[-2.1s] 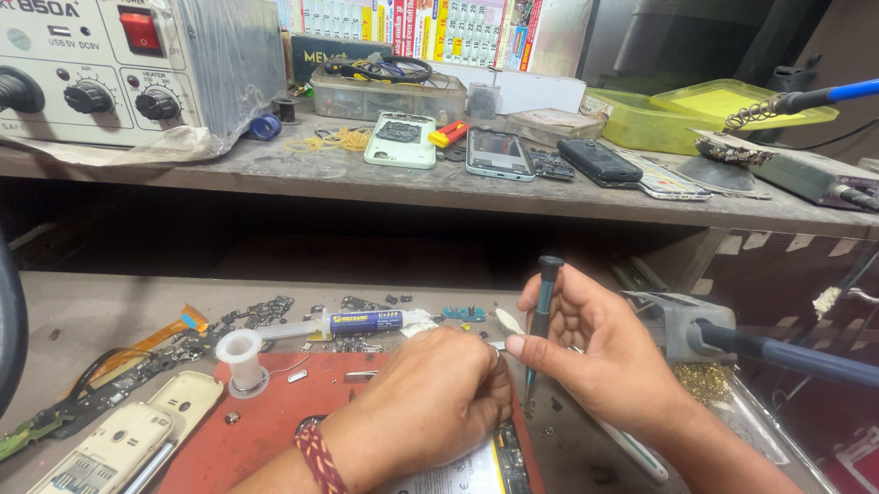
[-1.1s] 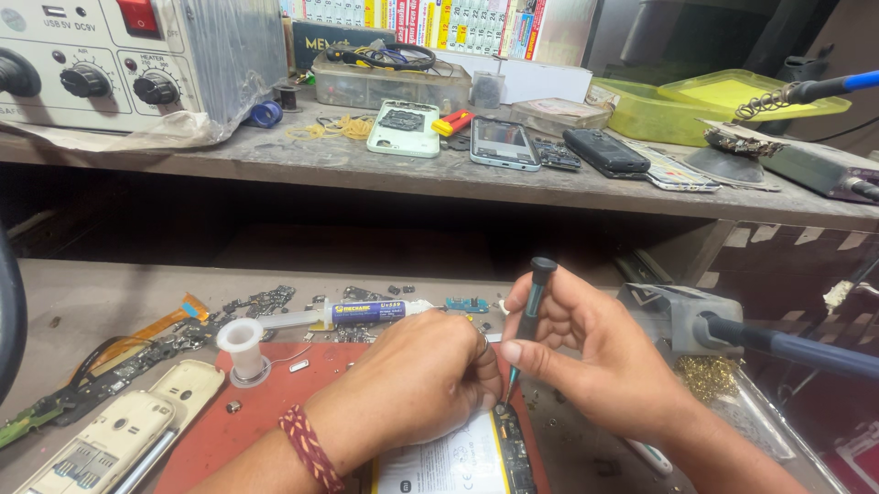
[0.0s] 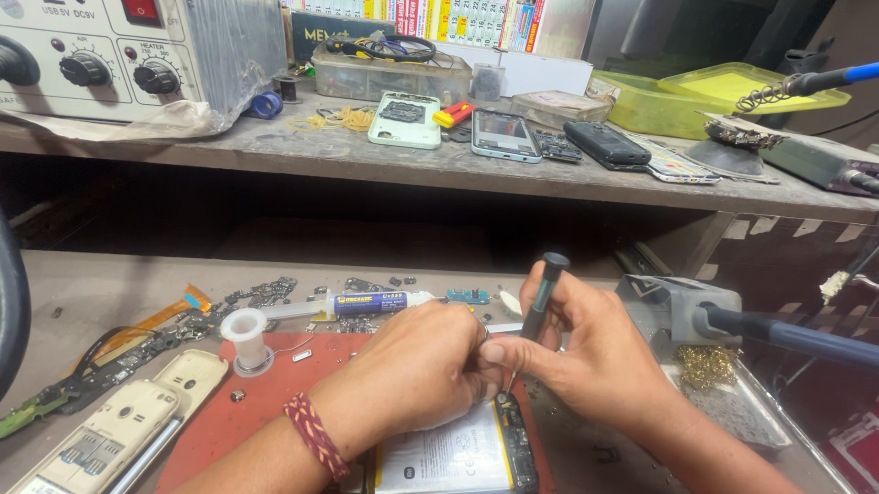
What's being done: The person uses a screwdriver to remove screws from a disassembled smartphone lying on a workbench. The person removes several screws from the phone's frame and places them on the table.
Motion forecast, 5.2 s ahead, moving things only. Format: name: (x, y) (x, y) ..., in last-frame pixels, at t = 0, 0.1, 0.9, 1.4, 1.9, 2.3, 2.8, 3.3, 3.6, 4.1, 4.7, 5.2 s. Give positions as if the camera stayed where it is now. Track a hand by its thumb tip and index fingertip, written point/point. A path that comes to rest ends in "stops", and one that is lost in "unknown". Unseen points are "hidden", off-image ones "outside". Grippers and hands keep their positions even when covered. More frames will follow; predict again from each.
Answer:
black and teal precision screwdriver: (533, 321) (538, 322) (552, 313) (529, 286) (526, 313) (520, 319) (520, 323) (519, 323) (519, 323) (529, 314) (525, 319) (524, 320)
left hand: (490, 375)/(468, 380) (490, 373)/(460, 382) (516, 371)/(503, 368) (515, 358)/(496, 359) (499, 356)/(493, 354) (497, 358)/(491, 356) stops
right hand: (485, 352)/(524, 325) (485, 352)/(534, 330) (508, 330)/(533, 327) (530, 313)/(511, 298) (519, 336)/(523, 323) (514, 343)/(520, 323) (515, 344)/(521, 321) (511, 345)/(522, 328) (512, 344)/(520, 327) (518, 339)/(527, 317) stops

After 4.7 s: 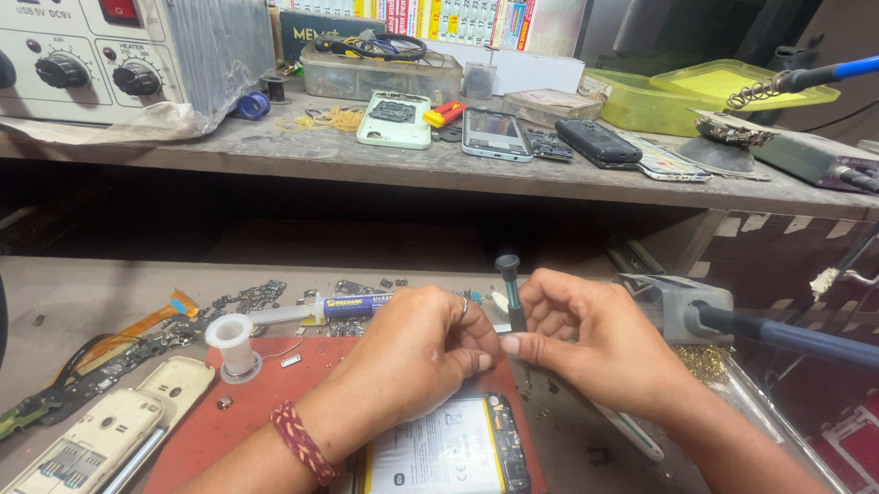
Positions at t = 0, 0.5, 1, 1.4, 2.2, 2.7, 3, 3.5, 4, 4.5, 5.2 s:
black and teal precision screwdriver: (518, 320) (517, 321) (518, 320) (519, 319) (524, 312) (566, 258) (567, 256) (562, 258) (525, 287) (517, 298) (469, 276)
left hand: (484, 360)/(487, 357) (485, 361)/(489, 354) (486, 363)/(490, 356) (486, 362)/(489, 358) (488, 362)/(491, 358) (507, 362)/(513, 367) (512, 362)/(524, 365) (503, 363)/(511, 369) (464, 334)/(461, 335) (441, 357)/(451, 341) (422, 342)/(439, 319)
right hand: (510, 344)/(520, 326) (509, 346)/(520, 324) (510, 343)/(519, 324) (513, 341)/(523, 323) (514, 335)/(532, 317) (550, 271)/(571, 268) (549, 268)/(568, 269) (543, 272)/(563, 271) (513, 302)/(520, 297) (509, 325)/(505, 295) (472, 306)/(461, 278)

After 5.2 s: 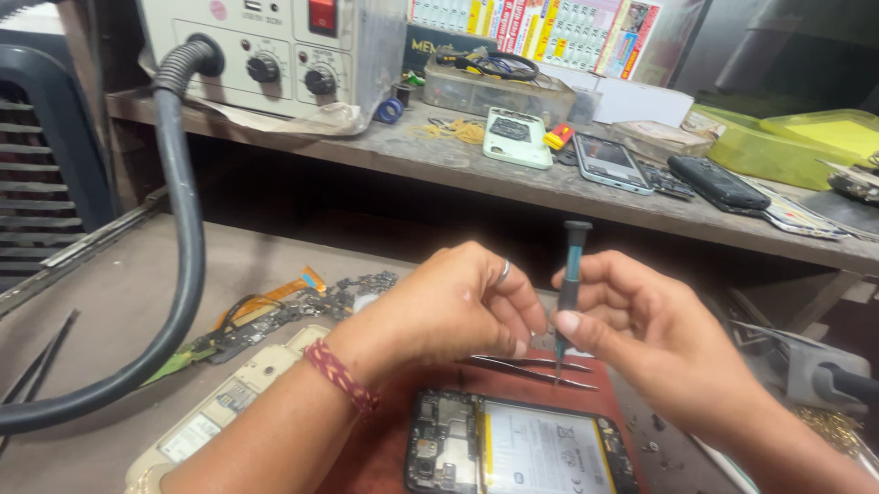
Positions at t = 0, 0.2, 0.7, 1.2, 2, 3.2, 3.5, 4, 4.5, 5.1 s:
black and teal precision screwdriver: (567, 296) (527, 280) (508, 288) (545, 270) (545, 266) (513, 298) (505, 308) (496, 315) (507, 307) (487, 320)
left hand: (514, 352)/(533, 333) (473, 322)/(489, 312) (476, 316)/(481, 299) (467, 326)/(475, 294) (464, 326)/(477, 289) (457, 358)/(476, 316) (444, 365)/(473, 322) (424, 361)/(466, 339) (433, 363)/(476, 321) (436, 400)/(463, 327)
right hand: (569, 326)/(557, 297) (522, 305)/(513, 272) (497, 312)/(511, 244) (532, 292)/(538, 255) (532, 284)/(543, 250) (498, 325)/(505, 296) (485, 335)/(492, 301) (483, 345)/(483, 309) (493, 331)/(499, 298) (475, 347)/(477, 310)

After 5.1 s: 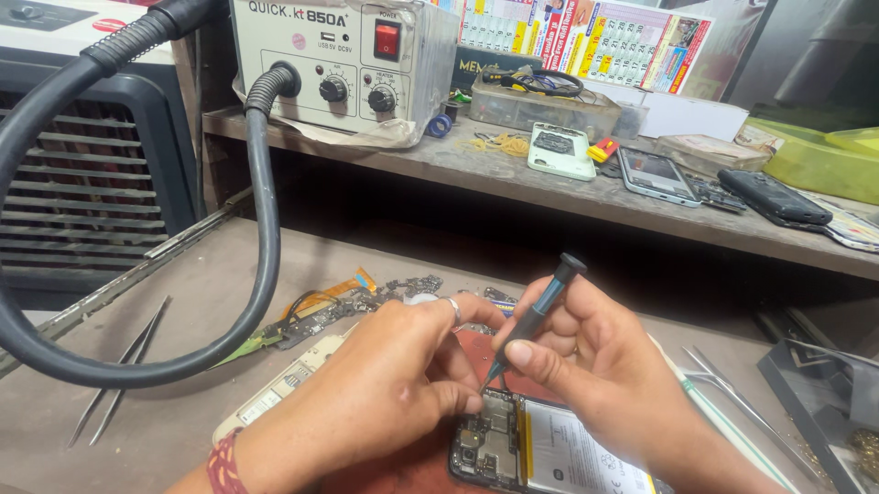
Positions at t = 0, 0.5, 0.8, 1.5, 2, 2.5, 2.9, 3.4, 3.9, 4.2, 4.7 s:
black and teal precision screwdriver: (527, 324) (517, 340) (498, 359) (493, 355) (491, 360) (487, 365) (485, 366) (484, 368) (483, 369) stops
left hand: (477, 396)/(504, 328) (478, 420)/(498, 360) (457, 446)/(483, 368) (448, 444)/(477, 351) (451, 450)/(475, 363) (446, 456)/(481, 357) (448, 456)/(486, 356) (449, 456)/(485, 354) (443, 459)/(480, 350) stops
right hand: (515, 349)/(518, 314) (508, 373)/(503, 334) (485, 393)/(468, 338) (484, 388)/(475, 344) (478, 388)/(465, 341) (475, 400)/(459, 347) (472, 399)/(453, 339) (471, 401)/(454, 344) (469, 404)/(464, 359) (468, 407)/(456, 351) (470, 414)/(467, 374)

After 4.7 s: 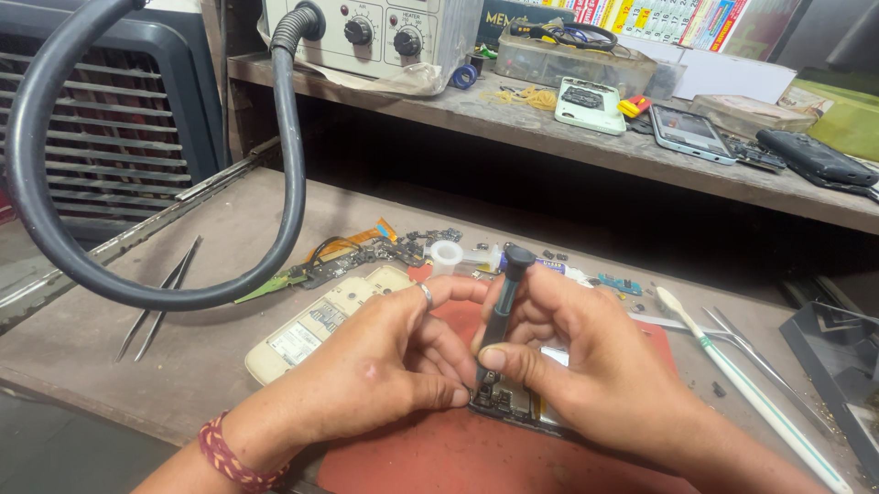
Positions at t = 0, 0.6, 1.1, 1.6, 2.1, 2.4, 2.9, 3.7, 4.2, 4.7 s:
left hand: (460, 397)/(500, 298) (456, 398)/(499, 301) (457, 396)/(499, 299) (459, 397)/(495, 299) (454, 395)/(488, 299) (471, 358)/(487, 303) (512, 326)/(496, 297) (480, 318)/(485, 297) (488, 337)/(493, 300) (485, 331)/(502, 311)
right hand: (485, 359)/(484, 323) (489, 354)/(481, 307) (488, 359)/(482, 313) (482, 363)/(481, 324) (465, 364)/(469, 309) (464, 355)/(474, 313) (475, 354)/(483, 316) (489, 361)/(486, 329) (480, 365)/(485, 352) (488, 373)/(476, 352)

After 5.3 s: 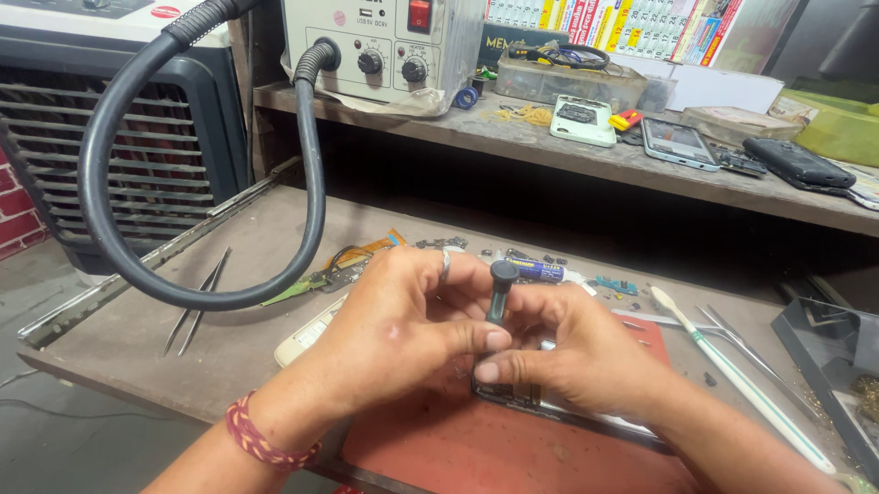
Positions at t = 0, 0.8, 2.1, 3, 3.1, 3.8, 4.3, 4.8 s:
left hand: (500, 339)/(499, 318) (513, 341)/(509, 310) (496, 330)/(522, 289) (496, 337)/(524, 271) (510, 351)/(515, 263) (493, 326)/(530, 267) (507, 346)/(508, 275) (500, 331)/(516, 269)
right hand: (482, 375)/(481, 347) (481, 377)/(497, 360) (490, 370)/(497, 355) (489, 366)/(513, 353) (487, 361)/(508, 357) (488, 364)/(520, 355) (487, 373)/(507, 362) (493, 359)/(470, 316)

